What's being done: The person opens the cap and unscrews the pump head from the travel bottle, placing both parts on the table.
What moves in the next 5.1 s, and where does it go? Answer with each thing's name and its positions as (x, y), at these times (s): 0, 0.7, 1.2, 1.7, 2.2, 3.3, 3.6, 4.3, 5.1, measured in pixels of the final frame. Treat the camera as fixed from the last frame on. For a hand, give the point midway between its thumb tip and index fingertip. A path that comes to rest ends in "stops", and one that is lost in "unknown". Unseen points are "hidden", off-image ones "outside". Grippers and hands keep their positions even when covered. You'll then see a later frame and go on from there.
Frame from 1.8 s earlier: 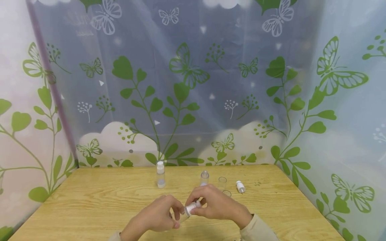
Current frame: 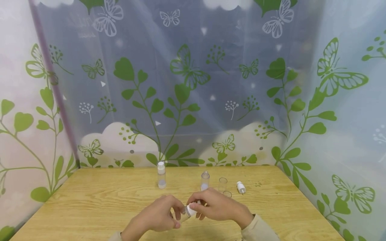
white pump head: (191, 210) (194, 207) (199, 202) (210, 192) (228, 180) (243, 188) (246, 192) (246, 199) (247, 203)
right hand: (189, 202) (190, 205) (194, 201) (204, 192) (222, 178) (239, 185) (240, 188) (239, 194) (240, 196)

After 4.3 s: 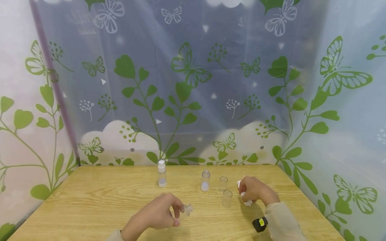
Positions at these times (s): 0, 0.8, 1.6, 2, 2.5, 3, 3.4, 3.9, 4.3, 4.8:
clear travel bottle body: (185, 211) (185, 211) (185, 211) (185, 211) (185, 211) (186, 203) (198, 194) (204, 193) (207, 193) (209, 193)
left hand: (182, 214) (182, 215) (182, 215) (182, 215) (182, 215) (187, 207) (200, 196) (206, 193) (208, 192) (210, 192)

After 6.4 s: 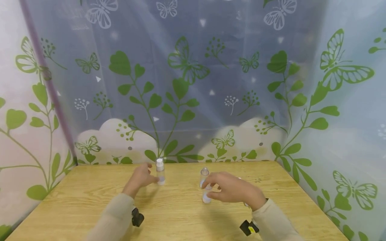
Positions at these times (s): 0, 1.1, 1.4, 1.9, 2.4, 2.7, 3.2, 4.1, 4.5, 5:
clear travel bottle body: (160, 177) (165, 186) (168, 194) (175, 207) (181, 216) (183, 220) (183, 219) (173, 213) stops
white pump head: (160, 165) (171, 172) (178, 181) (187, 199) (192, 210) (193, 213) (193, 213) (183, 205) (183, 205) (185, 208)
clear plastic cap: (160, 161) (172, 168) (180, 178) (192, 196) (196, 208) (198, 210) (199, 210) (206, 197) (215, 194) hidden
left hand: (158, 171) (173, 182) (176, 193) (182, 210) (186, 218) (187, 221) (188, 222) (177, 217) stops
right hand: (204, 189) (199, 179) (198, 179) (193, 191) (192, 206) (192, 209) (192, 209) (205, 194) (212, 193) (221, 196)

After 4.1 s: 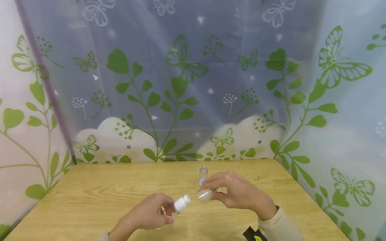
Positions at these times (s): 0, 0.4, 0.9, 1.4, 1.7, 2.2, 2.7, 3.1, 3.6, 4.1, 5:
clear travel bottle body: (171, 211) (170, 211) (171, 213) (173, 215) (173, 216) (174, 217) (173, 217) (173, 218) (174, 218) (174, 218) (178, 220)
white pump head: (182, 204) (182, 203) (184, 206) (185, 208) (185, 209) (186, 210) (186, 210) (186, 211) (186, 211) (186, 211) (188, 214)
clear plastic cap: (204, 195) (214, 192) hidden hidden hidden hidden hidden hidden hidden (228, 211) hidden
left hand: (175, 215) (175, 214) (176, 216) (178, 217) (178, 218) (179, 219) (178, 219) (178, 219) (178, 219) (178, 219) (182, 220)
right hand: (203, 192) (210, 191) (220, 194) (223, 201) (224, 203) (224, 205) (225, 206) (228, 207) (227, 208) (224, 207) (187, 210)

